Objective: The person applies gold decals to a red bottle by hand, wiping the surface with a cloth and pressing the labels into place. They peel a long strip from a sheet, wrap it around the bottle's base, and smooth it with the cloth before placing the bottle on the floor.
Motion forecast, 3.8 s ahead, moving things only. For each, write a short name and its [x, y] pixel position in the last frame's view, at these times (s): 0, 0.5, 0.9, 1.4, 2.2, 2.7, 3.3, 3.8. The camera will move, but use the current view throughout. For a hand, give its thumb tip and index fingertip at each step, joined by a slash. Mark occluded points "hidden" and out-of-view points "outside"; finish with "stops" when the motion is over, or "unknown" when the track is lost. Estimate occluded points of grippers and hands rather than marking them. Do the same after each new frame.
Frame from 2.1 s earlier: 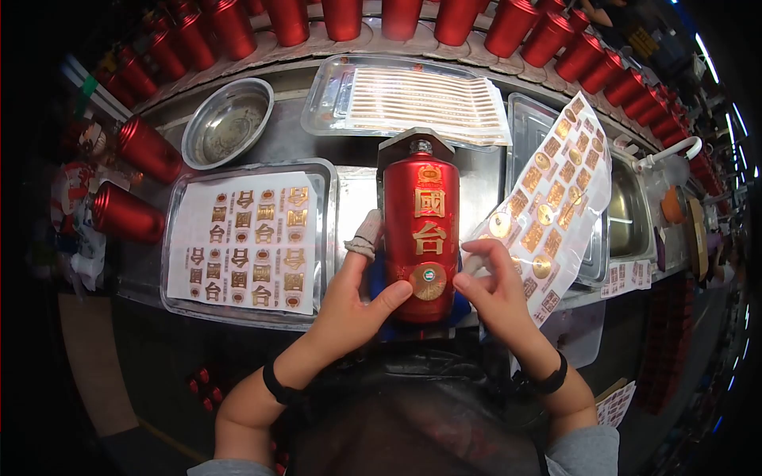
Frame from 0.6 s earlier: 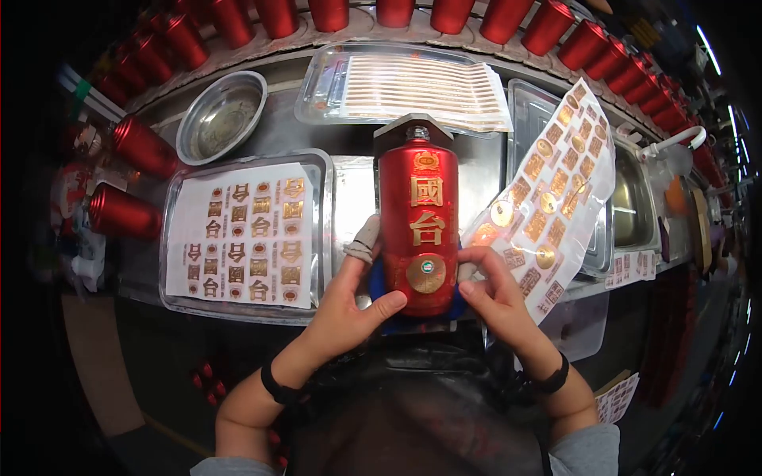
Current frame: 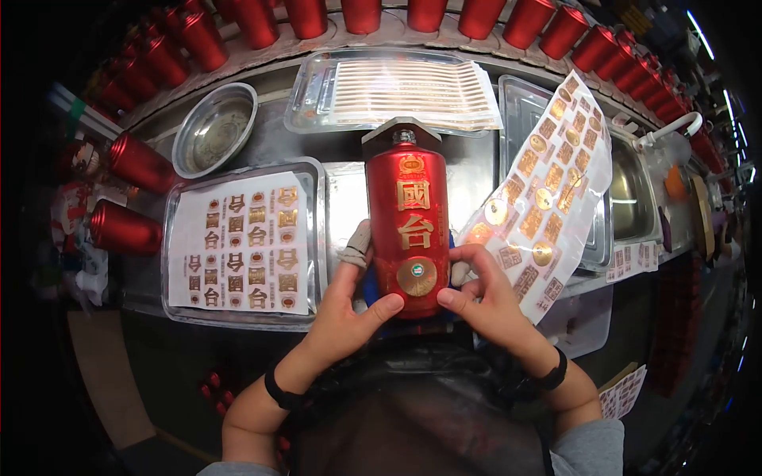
blue cloth wiping pad: hidden [504, 264] [501, 270] [497, 279] [435, 273] [438, 302] [386, 337] [482, 297]
right hand: [438, 294]/[448, 259] [519, 232]/[504, 235] [438, 298]/[451, 280] [512, 251]/[506, 244] [432, 279]/[433, 259] [442, 339]/[436, 333] [393, 358]/[383, 357] [467, 295]/[484, 280]

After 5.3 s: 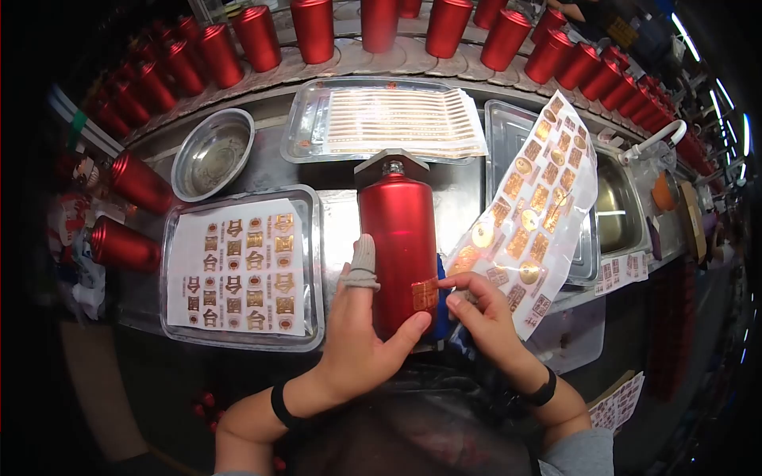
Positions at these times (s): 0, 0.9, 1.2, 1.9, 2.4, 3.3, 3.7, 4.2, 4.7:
blue cloth wiping pad: [462, 337] [457, 336] [454, 338] [449, 336] [448, 334] [448, 336] [455, 337] [474, 304] [468, 293]
left hand: [420, 319]/[367, 244] [406, 299]/[367, 236] [410, 296]/[367, 234] [399, 288]/[362, 229] [396, 299]/[360, 233] [407, 296]/[365, 231] [410, 293]/[370, 233] [394, 296]/[358, 238] [392, 293]/[361, 238]
right hand: [449, 300]/[440, 285] [437, 300]/[444, 282] [433, 301]/[443, 281] [432, 295]/[440, 279] [428, 293]/[440, 277] [430, 291]/[440, 283] [436, 295]/[440, 284] [477, 271]/[477, 260] [458, 287]/[469, 273]

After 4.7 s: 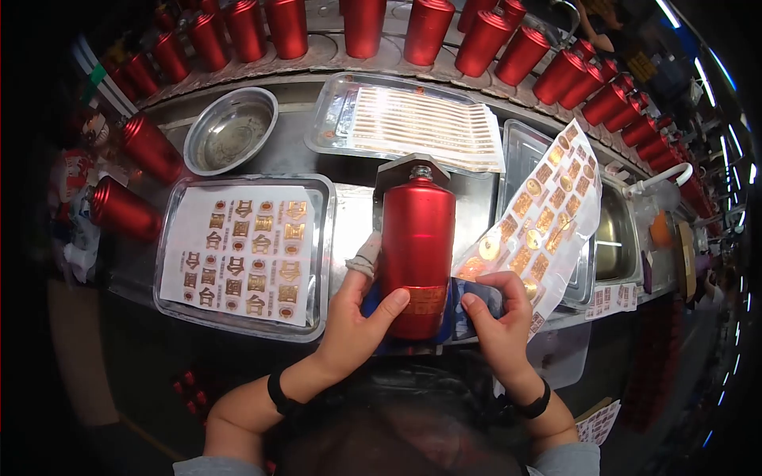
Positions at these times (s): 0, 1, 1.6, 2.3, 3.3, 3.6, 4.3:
blue cloth wiping pad: [476, 302] [456, 308] [481, 295] [468, 334] [438, 340] [429, 348] [472, 333]
left hand: [406, 294]/[380, 236] [404, 342]/[401, 281] [422, 329]/[421, 267] [398, 326]/[429, 285] unknown
right hand: [468, 295]/[479, 283] [443, 305]/[454, 292] [469, 293]/[483, 275] [449, 333]/[459, 327] [438, 357]/[430, 353] [434, 366]/[423, 362] [455, 336]/[466, 324]

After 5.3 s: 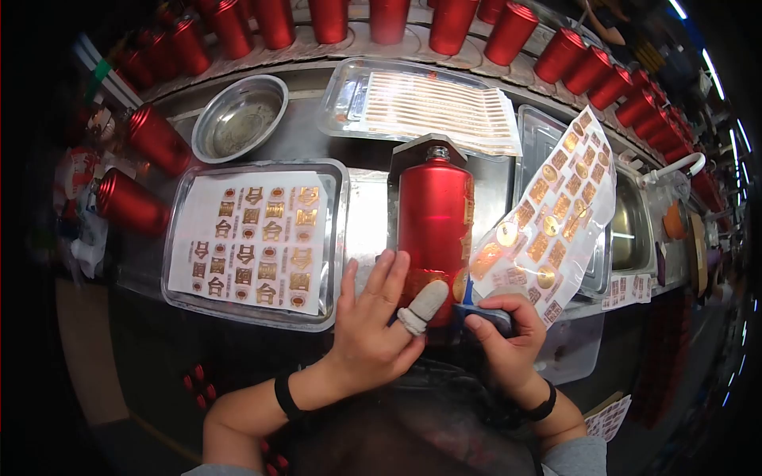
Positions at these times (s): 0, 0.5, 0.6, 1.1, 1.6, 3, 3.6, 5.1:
blue cloth wiping pad: [483, 319] [481, 290] [493, 289] [489, 330] [484, 328] [483, 340] [478, 335] [471, 332]
left hand: [413, 334]/[435, 290] [436, 309]/[440, 237] [435, 314]/[423, 237] [452, 331]/[393, 226] [434, 288]/[392, 214] [429, 295]/[389, 220] [442, 289]/[393, 216] unknown
right hand: [469, 319]/[483, 304] [473, 279]/[479, 268] [490, 271]/[494, 263] [481, 288]/[476, 285] [460, 285]/[465, 281] [470, 296]/[477, 294] [469, 286]/[471, 286] [469, 281]/[473, 280]

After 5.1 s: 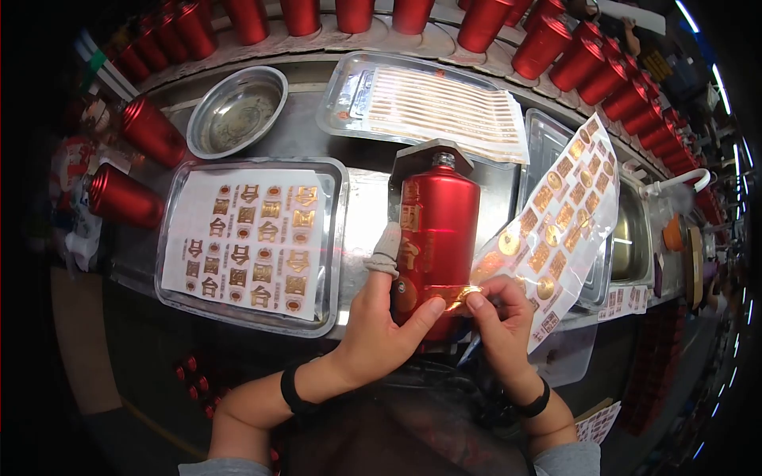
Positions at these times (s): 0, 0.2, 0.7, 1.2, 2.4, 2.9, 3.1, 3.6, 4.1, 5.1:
right hand: [471, 297]/[474, 294] [471, 296]/[474, 295] [468, 295]/[471, 296] [465, 295]/[470, 295] [457, 286]/[466, 284] [462, 301]/[470, 290] [457, 301]/[467, 287] [463, 297]/[468, 283] [455, 304]/[469, 287] [457, 292]/[465, 290]

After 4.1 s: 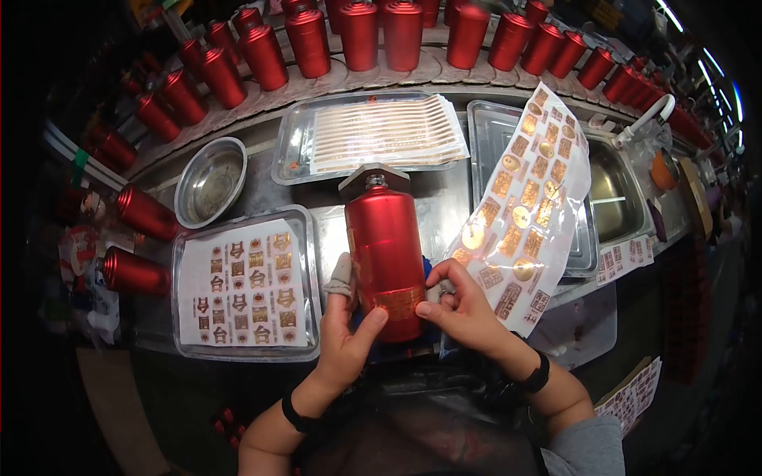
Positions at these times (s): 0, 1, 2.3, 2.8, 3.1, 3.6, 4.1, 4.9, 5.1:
blue cloth wiping pad: [450, 343] hidden [392, 317] [435, 299] [447, 294] [437, 318] [454, 302] [456, 301] [447, 302]
left hand: [384, 311]/[349, 256] [378, 309]/[345, 256] [370, 312]/[344, 257] [369, 311]/[343, 259] [384, 347]/[371, 299] [382, 356]/[374, 315] [407, 352]/[392, 300] [415, 352]/[413, 307] [399, 349]/[397, 303]
right hand: [416, 306]/[429, 288] [415, 294]/[426, 291] [382, 323]/[389, 300] [427, 296]/[436, 280] [436, 293]/[449, 273] [426, 325]/[429, 312] [445, 305]/[452, 290] [444, 299]/[451, 285] [432, 307]/[441, 293]

